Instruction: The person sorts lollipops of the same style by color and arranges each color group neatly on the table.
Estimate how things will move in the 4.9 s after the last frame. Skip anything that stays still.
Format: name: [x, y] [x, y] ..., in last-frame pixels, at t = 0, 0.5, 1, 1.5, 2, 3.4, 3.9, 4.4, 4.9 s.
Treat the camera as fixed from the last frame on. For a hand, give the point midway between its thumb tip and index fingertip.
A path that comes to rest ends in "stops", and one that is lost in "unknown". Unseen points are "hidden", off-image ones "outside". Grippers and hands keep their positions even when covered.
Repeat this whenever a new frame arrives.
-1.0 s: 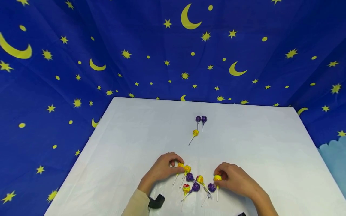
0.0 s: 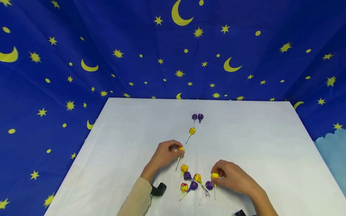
yellow lollipop: [181, 149] [183, 144] [183, 137] [183, 132] hidden [186, 130] stops
left hand: [182, 150] [183, 144] [183, 137] [184, 132] unknown

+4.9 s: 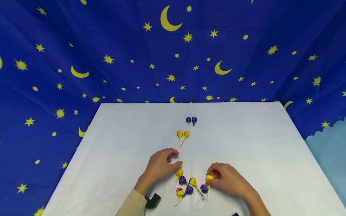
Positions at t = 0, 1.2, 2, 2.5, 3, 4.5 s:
yellow lollipop: [210, 178] [208, 176] [205, 165] [200, 152] [197, 142] [192, 134]
left hand: [179, 159] [179, 172] stops
right hand: [206, 181] [204, 178] [202, 166] [197, 154] [194, 144] [192, 135]

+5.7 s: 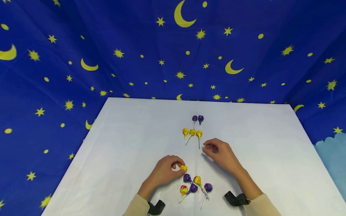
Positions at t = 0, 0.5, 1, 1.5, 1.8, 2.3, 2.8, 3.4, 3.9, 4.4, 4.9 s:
yellow lollipop: [184, 169] [184, 169] [184, 169] [184, 168] [184, 168] [184, 167] [182, 158] [179, 144] [180, 135] [179, 131] [179, 129]
left hand: [183, 169] [184, 169] [184, 169] [184, 169] [184, 168] [184, 167] [182, 158] [179, 144] [180, 135] [179, 131] [179, 130]
right hand: [202, 148] [202, 160] [197, 175] [197, 181] stops

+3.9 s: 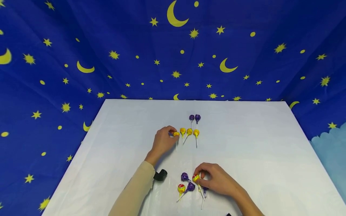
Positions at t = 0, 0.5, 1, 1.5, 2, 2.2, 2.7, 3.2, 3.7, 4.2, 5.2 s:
left hand: [176, 134] [176, 130] [175, 129] [176, 129] [174, 129] [174, 130] [176, 136] [180, 154] [184, 174] [186, 178] [185, 177]
right hand: [194, 179] [194, 178] [194, 178] [194, 178] [194, 178] [194, 178] [193, 179] [193, 179] [193, 178] [193, 178] [194, 172]

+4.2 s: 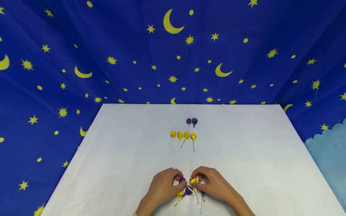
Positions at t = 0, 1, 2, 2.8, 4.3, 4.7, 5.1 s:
yellow lollipop with red logo: [193, 181] [193, 174] [200, 144] [199, 136] stops
right hand: [191, 181] [192, 175] [198, 145] [198, 136] [203, 136] [200, 143] [200, 146]

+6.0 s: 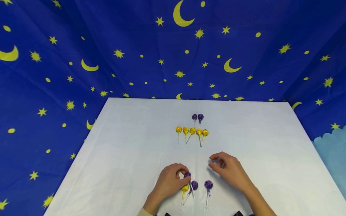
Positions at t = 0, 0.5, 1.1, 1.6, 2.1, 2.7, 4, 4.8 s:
purple lollipop: [188, 175] [188, 175] [188, 175] [188, 173] [187, 158] [187, 142] [189, 120] [190, 112]
left hand: [188, 176] [188, 175] [188, 176] [188, 173] [188, 158] [188, 143] [189, 120] [190, 111]
right hand: [208, 162] [206, 177] [205, 183] stops

